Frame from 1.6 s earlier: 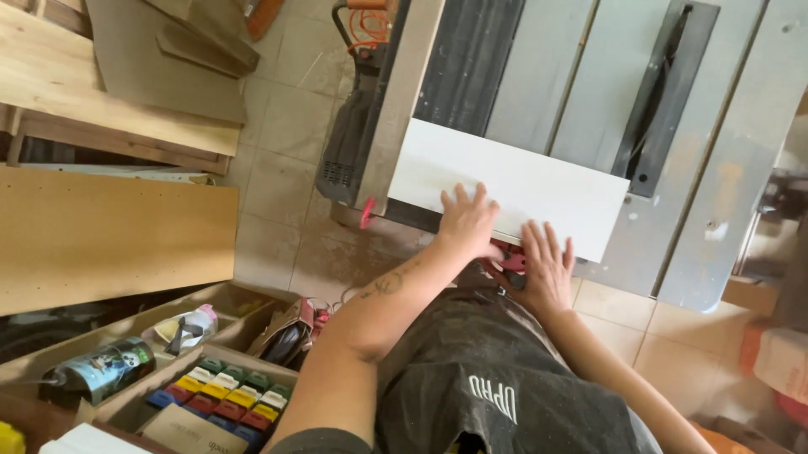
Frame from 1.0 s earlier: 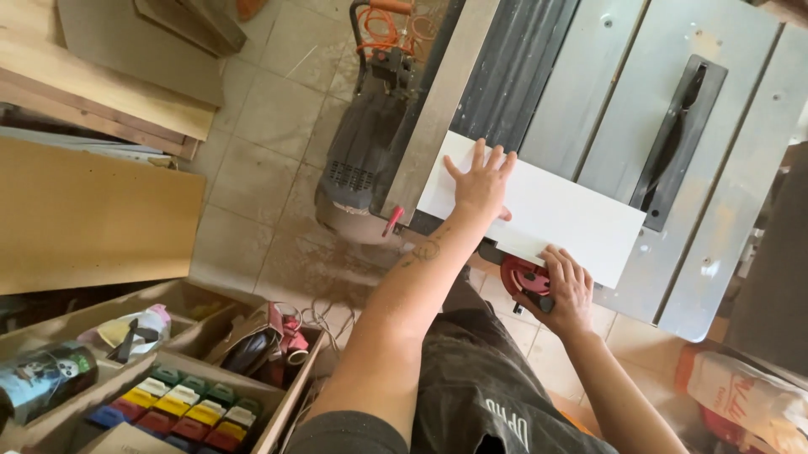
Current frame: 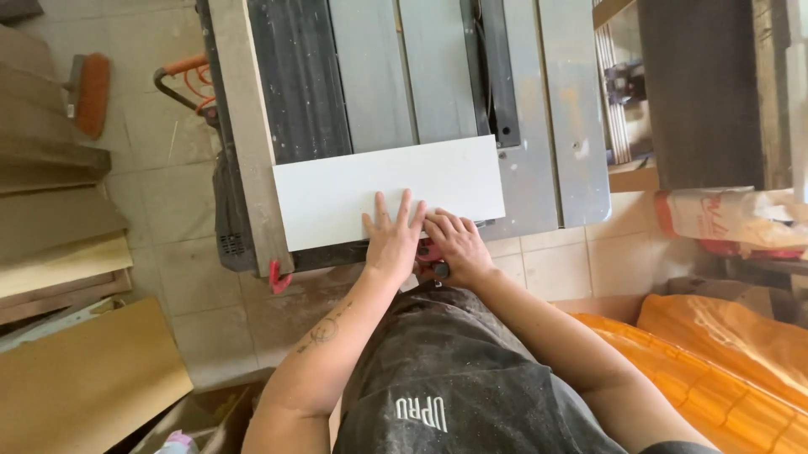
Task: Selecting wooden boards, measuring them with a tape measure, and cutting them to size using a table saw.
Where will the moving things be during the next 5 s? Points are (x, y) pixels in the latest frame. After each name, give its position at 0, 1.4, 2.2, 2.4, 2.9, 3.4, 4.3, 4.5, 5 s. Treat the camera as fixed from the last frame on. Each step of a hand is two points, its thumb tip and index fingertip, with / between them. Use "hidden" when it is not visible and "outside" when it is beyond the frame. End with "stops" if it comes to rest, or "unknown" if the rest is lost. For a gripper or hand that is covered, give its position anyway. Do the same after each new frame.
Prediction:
white rectangular board: (389, 193) (391, 190) (395, 181) (392, 180) (390, 179) (387, 180) (390, 177) stops
red miter gauge: (429, 253) (437, 249) (435, 243) (430, 244) (430, 242) (427, 244) (429, 240) (428, 241) (436, 237)
left hand: (401, 254)/(423, 208) (399, 246)/(415, 208) (407, 246)/(415, 200) (405, 245)/(414, 199) (407, 243)/(414, 196) (404, 233)/(412, 199) (402, 237)/(422, 197) (401, 235)/(422, 196) (406, 243)/(422, 194)
right hand: (424, 286)/(424, 228) (439, 264)/(435, 254) (438, 270)/(443, 220) (434, 271)/(421, 206) (434, 266)/(416, 206) (434, 265)/(413, 211) (443, 260)/(437, 243) (443, 256)/(436, 242) (446, 251)/(440, 239)

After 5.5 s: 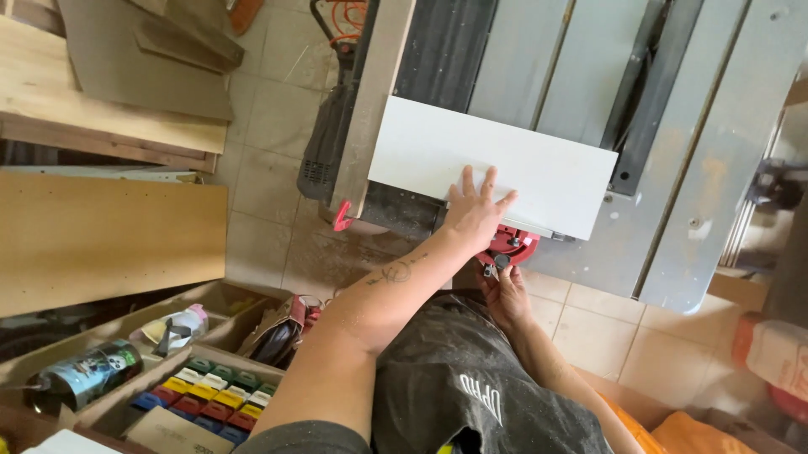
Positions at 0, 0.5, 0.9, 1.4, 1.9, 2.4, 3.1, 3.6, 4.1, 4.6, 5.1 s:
white rectangular board: (491, 168) (488, 163) (485, 161) (489, 162) (489, 162) (495, 158) (490, 160) (485, 158) (488, 152) (495, 140) (494, 130)
red miter gauge: (509, 245) (510, 243) (505, 238) (498, 234) (495, 232) (496, 234) (505, 233) (498, 230) (496, 225) (509, 216) (507, 208)
left hand: (479, 236)/(510, 197) (484, 232)/(512, 193) (473, 230)/(511, 192) (470, 223)/(511, 192) (472, 223)/(509, 187) (479, 213)/(514, 190) (479, 226)/(512, 190) (477, 228)/(511, 187) (478, 219)/(512, 179) (485, 211)/(516, 169) (483, 201)/(517, 161)
right hand: (509, 261)/(504, 255) (508, 259)/(501, 260) (505, 257)/(531, 222) (512, 233)/(517, 201) (515, 230)/(516, 203) (514, 226)/(513, 205) (511, 252)/(508, 258) (496, 253)/(496, 250) (495, 249)/(491, 250) (496, 244)/(487, 253) (492, 247)/(480, 255)

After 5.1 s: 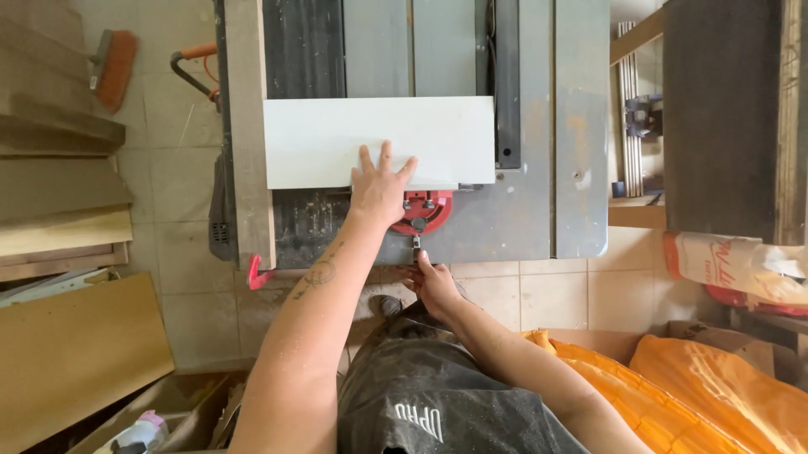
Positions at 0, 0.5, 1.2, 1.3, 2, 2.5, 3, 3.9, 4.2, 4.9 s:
white rectangular board: (380, 141) (381, 140) (380, 128) (379, 125) (380, 97) (380, 76) (376, 52) (372, 5) outside outside
red miter gauge: (423, 208) (421, 206) (423, 195) (423, 193) (420, 166) (420, 147) (420, 120) (418, 73) (418, 50) (417, 19)
left hand: (393, 210)/(411, 163) (391, 205)/(411, 161) (393, 194)/(412, 149) (393, 191)/(411, 145) (390, 159)/(412, 118) (391, 138)/(413, 98) (392, 118)/(411, 76) (380, 65)/(411, 28) (381, 43)/(410, 7) (381, 20)/outside
right hand: (420, 249)/(414, 260) (419, 251)/(409, 258) (408, 226)/(422, 226) (407, 223)/(422, 222) (408, 200)/(421, 199) (407, 182)/(420, 180) (391, 198)/(413, 179) (579, 82)/(584, 71) outside outside

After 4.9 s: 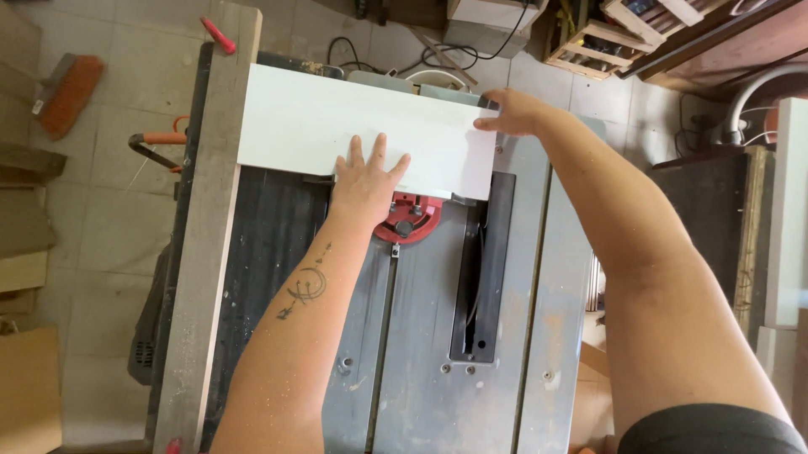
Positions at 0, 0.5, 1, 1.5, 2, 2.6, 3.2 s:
white rectangular board: (367, 131) (372, 128) (372, 126) (464, 109) outside outside outside
left hand: (370, 201)/(405, 162) (379, 185)/(384, 170) (374, 190)/(386, 151) (331, 311)/(312, 270) outside outside outside
right hand: (473, 126)/(486, 99) (484, 122)/(485, 111) (472, 103)/(492, 100) (643, 102)/(650, 114) outside outside outside

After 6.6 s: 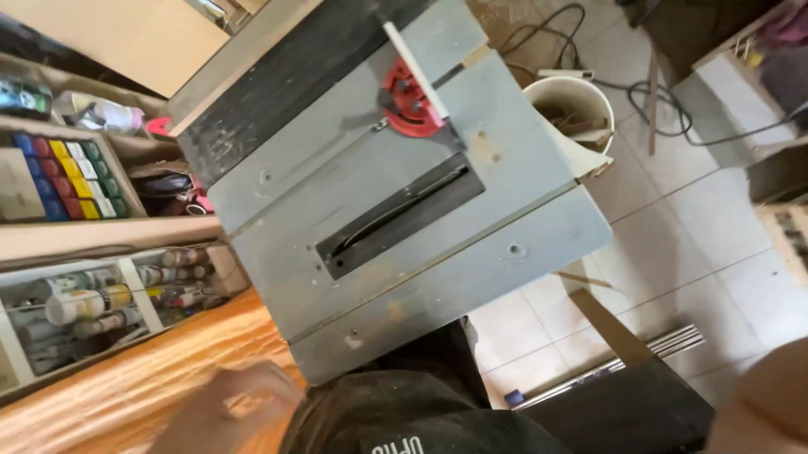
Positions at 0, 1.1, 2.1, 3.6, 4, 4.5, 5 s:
red miter gauge: (412, 97) (347, 148) (214, 234) (207, 228) (212, 231) (250, 237) (218, 232)
white rectangular board: hidden hidden outside outside outside outside (54, 199)
left hand: (294, 400)/(299, 404) (319, 153)/(321, 154) (119, 236)/(117, 223) outside outside outside outside

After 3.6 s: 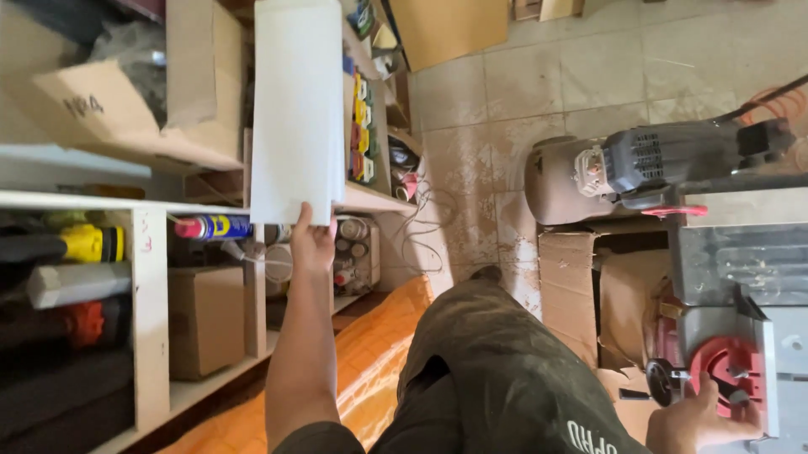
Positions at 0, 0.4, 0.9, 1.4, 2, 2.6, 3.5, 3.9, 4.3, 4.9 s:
red miter gauge: (730, 375) (721, 374) (695, 370) (729, 378) hidden hidden outside outside outside hidden
white rectangular board: (294, 107) (301, 107) (512, 131) (634, 280) (783, 345) outside outside outside outside outside
left hand: (304, 206)/(313, 204) (317, 228)/(321, 209) (375, 205)/(369, 170) (532, 174)/(542, 150) (720, 201)/(723, 193) (772, 206)/(773, 201) outside outside outside outside
right hand: (696, 385)/(746, 404) (691, 391)/(736, 400) (688, 384)/(704, 394) (709, 406)/(683, 371) (734, 443)/(698, 416) (759, 421)/(782, 415) (806, 426)/outside (799, 435)/(793, 436) (726, 405)/(737, 382) outside

